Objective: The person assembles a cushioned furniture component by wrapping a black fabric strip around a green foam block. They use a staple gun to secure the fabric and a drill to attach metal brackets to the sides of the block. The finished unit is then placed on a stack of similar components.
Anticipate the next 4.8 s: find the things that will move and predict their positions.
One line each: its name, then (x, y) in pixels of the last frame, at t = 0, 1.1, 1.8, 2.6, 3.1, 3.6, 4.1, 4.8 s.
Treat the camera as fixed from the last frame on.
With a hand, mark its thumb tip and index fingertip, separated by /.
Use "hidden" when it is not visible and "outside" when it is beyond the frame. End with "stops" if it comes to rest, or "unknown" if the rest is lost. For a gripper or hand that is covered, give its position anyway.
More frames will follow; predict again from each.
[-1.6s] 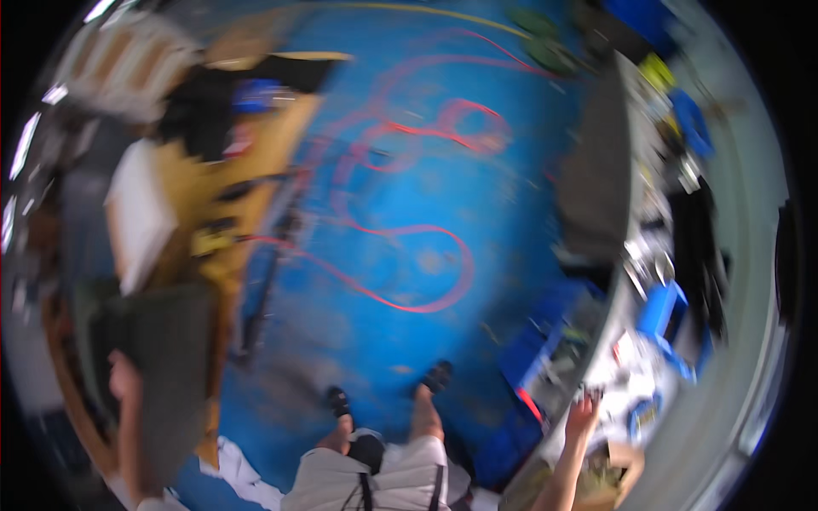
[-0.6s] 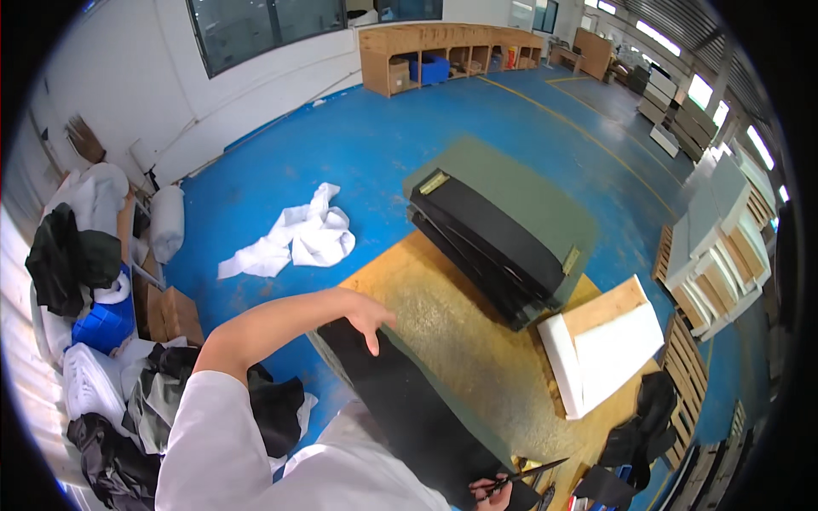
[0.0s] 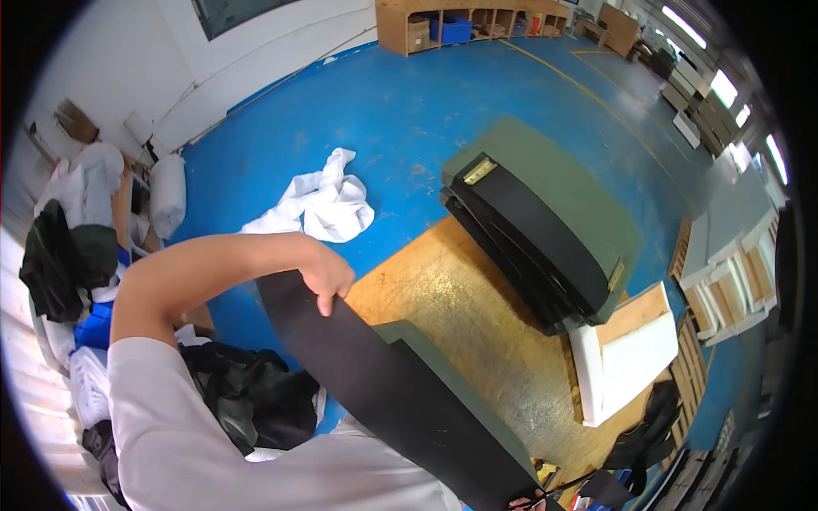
black scissors: (547, 494) (437, 337) (518, 381) (482, 381) (490, 371) stops
black fabric strip: (390, 390) (417, 390) (457, 444) (406, 427) (448, 413) (460, 422) (444, 425) (458, 416)
left hand: (322, 319)/(328, 310) (335, 315)/(332, 308) (321, 443)/(312, 433) (316, 359)/(314, 361) (357, 366)/(351, 362) (365, 366)/(360, 373) (368, 337)/(363, 335) (363, 289)/(375, 278)
right hand: (522, 509)/(532, 493) (388, 313)/(366, 318) (485, 378)/(500, 368) (443, 353)/(443, 342) (376, 346)/(374, 336) (380, 337)/(393, 333) (384, 331)/(395, 327) (550, 471)/(567, 458)

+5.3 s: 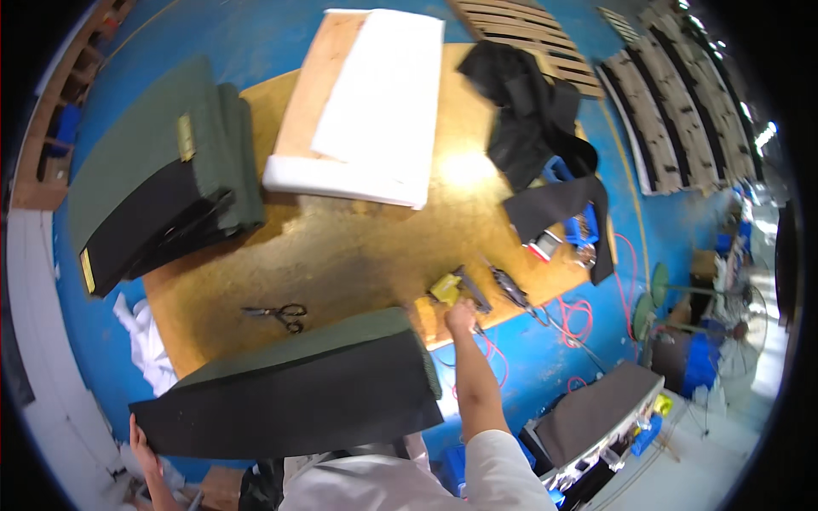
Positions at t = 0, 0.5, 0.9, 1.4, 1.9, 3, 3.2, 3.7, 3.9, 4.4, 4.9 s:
black fabric strip: (294, 402) (273, 405) (272, 379) (308, 383) (289, 358) (315, 397) (307, 413) (303, 418) (308, 418) (306, 418) (304, 413)
green upholstered block: (300, 358) (279, 371) (237, 404) (210, 411) (207, 408) (306, 365) (298, 369) (295, 382) stops
yellow pneumatic staple gun: (455, 290) (496, 308) (193, 451) (176, 452) (191, 459) (471, 340) (430, 316) (439, 316) stops
left hand: (141, 427)/(133, 411) (160, 439)/(153, 421) (179, 450)/(162, 424) (185, 456)/(166, 431) (186, 458)/(164, 435) (273, 438)/(258, 420) (277, 444)/(265, 433) (274, 452)/(267, 452) (272, 452)/(265, 454) (286, 449)/(277, 445) (296, 444)/(288, 442)
right hand: (453, 308)/(461, 300) (480, 327)/(498, 304) (221, 475)/(211, 457) (192, 470)/(179, 453) (203, 476)/(189, 455) (460, 351)/(469, 343) (438, 331)/(440, 314) (421, 408)/(423, 397) (422, 414)/(423, 405) (419, 410)/(422, 402) (412, 413)/(416, 405)

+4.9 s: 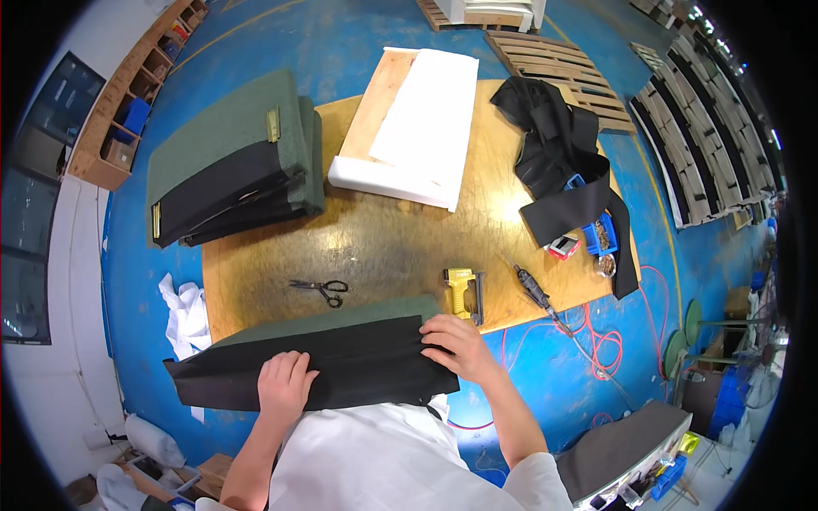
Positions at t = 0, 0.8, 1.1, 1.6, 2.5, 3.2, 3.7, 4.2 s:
black fabric strip: (326, 368) (331, 368) (326, 371) (324, 367) (315, 381) (307, 376) (311, 377) (307, 367)
green upholstered block: (326, 336) (333, 333) (332, 333) (331, 333) (323, 345) (312, 343) (314, 343) (309, 339)
yellow pneumatic staple gun: (461, 291) (461, 291) (457, 295) (514, 384) (476, 412) (439, 411) (399, 412) (349, 413)
left hand: (312, 372)/(305, 365) (308, 374)/(301, 354) (306, 377)/(300, 351) (381, 369)/(373, 341) (397, 383)/(387, 360) (338, 385)/(340, 363) (316, 383)/(317, 362) (315, 379)/(317, 358)
right hand: (425, 352)/(429, 341) (449, 313)/(446, 305) (441, 307)/(462, 298) (485, 401)/(489, 397) (460, 431)/(463, 425) (425, 431)/(432, 429) (390, 435)/(399, 425) (352, 441)/(371, 413)

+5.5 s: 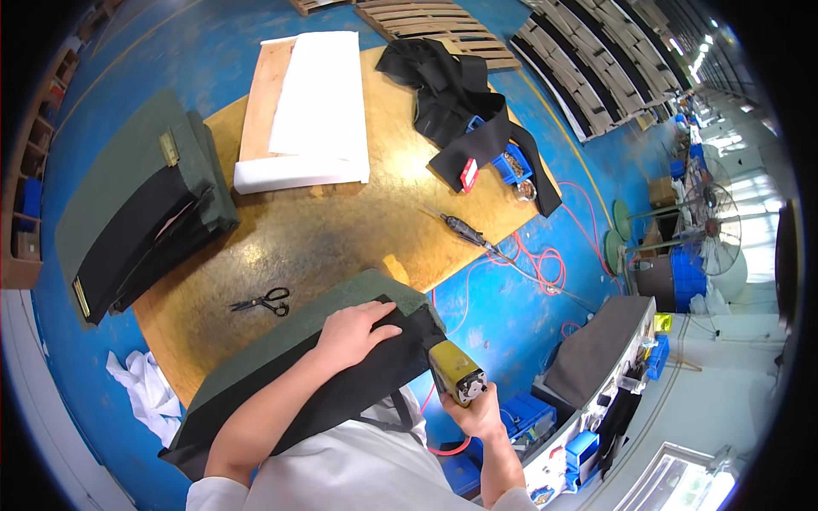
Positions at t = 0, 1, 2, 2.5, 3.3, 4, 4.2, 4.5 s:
black fabric strip: (320, 396) (311, 393) (231, 411) (214, 413) (212, 413) (224, 409) (254, 397) (273, 390)
green upholstered block: (300, 351) (294, 350) (214, 390) (200, 390) (199, 394) (214, 392) (244, 379) (265, 370)
yellow pneumatic staple gun: (455, 372) (468, 346) (352, 316) (311, 336) (311, 336) (311, 336) (343, 316) (370, 325)
left hand: (394, 327)/(388, 304) (354, 362)/(356, 336) (172, 432)/(163, 428) (170, 427)/(165, 420) (177, 440)/(167, 431) (176, 434)/(171, 433) (173, 433)/(171, 421) (176, 446)/(180, 428)
right hand: (443, 398)/(450, 388) (454, 386)/(453, 373) (383, 328)/(385, 293) (212, 430)/(203, 426) (194, 434)/(190, 425) (245, 392)/(242, 390) (373, 348)/(378, 326) (384, 337)/(401, 301)

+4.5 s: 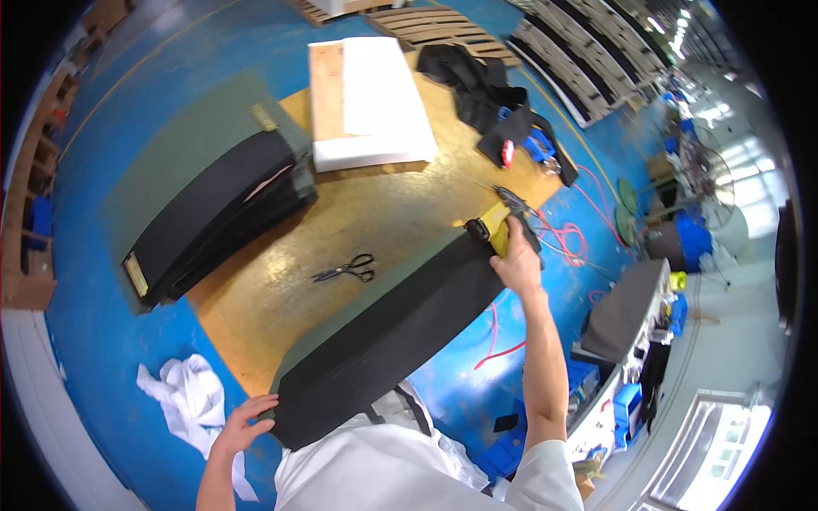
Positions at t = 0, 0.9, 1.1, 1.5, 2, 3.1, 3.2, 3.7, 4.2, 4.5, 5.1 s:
black fabric strip: (390, 335) (403, 336) (402, 337) (399, 339) (385, 340) (365, 350) (365, 352) (369, 351) (390, 297) (399, 300) (306, 409)
green upholstered block: (381, 316) (385, 312) (385, 314) (378, 316) (362, 317) (338, 330) (338, 330) (342, 329) (380, 288) (392, 292) (320, 392)
yellow pneumatic staple gun: (502, 233) (456, 335) (442, 350) (407, 383) (357, 417) (303, 460) (301, 463) (296, 460) (456, 372) (470, 333) (437, 265)
left hand: (274, 426)/(276, 405) (282, 435)/(300, 415) (282, 435)/(301, 416) (282, 432)/(303, 415) (285, 432)/(303, 412) (282, 435)/(296, 406) (282, 436)/(295, 408) (278, 433)/(291, 408) (301, 396)/(292, 359) (337, 387)/(323, 338) (374, 487)/(328, 491)
right hand: (498, 257)/(511, 221) (458, 365)/(460, 364) (444, 379)/(449, 379) (408, 412)/(419, 412) (368, 444)/(371, 421) (332, 478)/(319, 444) (330, 480)/(316, 447) (322, 475)/(316, 449) (452, 398)/(456, 394) (463, 342)/(465, 337) (442, 276)/(443, 264)

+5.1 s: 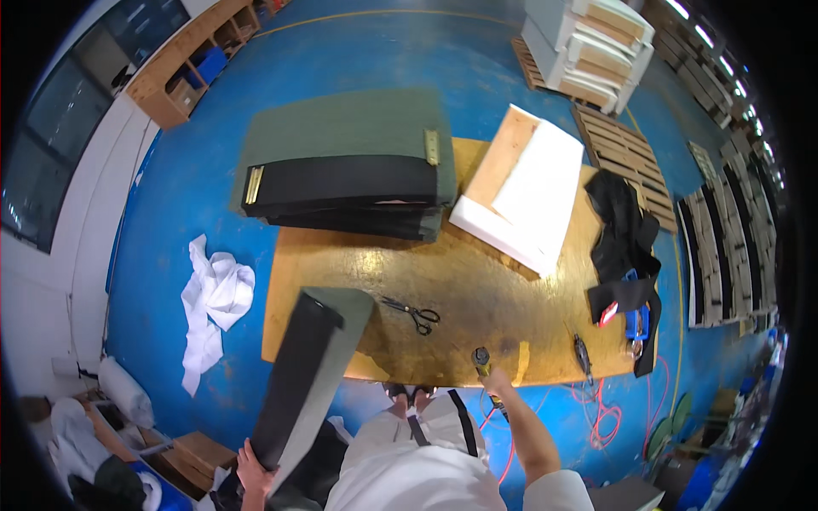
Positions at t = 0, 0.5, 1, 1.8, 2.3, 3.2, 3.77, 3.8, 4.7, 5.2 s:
black fabric strip: (291, 377) (284, 349) (317, 350) (340, 387) (362, 386) (355, 380) (367, 376) (366, 375) (364, 416) (357, 407)
green upholstered block: (313, 377) (303, 351) (322, 354) (339, 361) (366, 366) (360, 357) (376, 355) (376, 354) (382, 371) (365, 372)
yellow pneumatic staple gun: (483, 367) (498, 327) (498, 327) (498, 327) (498, 327) (498, 327) (498, 327) (498, 327) (503, 368) (480, 445)
left hand: (277, 468)/(245, 438) (339, 438)/(288, 424) (374, 408)/(346, 399) (334, 402)/(344, 379) (384, 391)/(385, 375) (381, 388)/(378, 383) (413, 376)/(402, 364) (413, 376)/(401, 362) (415, 418)/(407, 386) (426, 406)/(425, 379)
right hand: (479, 378)/(489, 370) (400, 366)/(396, 348) (331, 349)/(332, 337) (388, 352)/(388, 347) (478, 386)/(484, 375) (467, 381)/(470, 375) (471, 368)/(473, 360) (472, 366)/(474, 358) (494, 382)/(499, 379) (459, 458)/(466, 457)

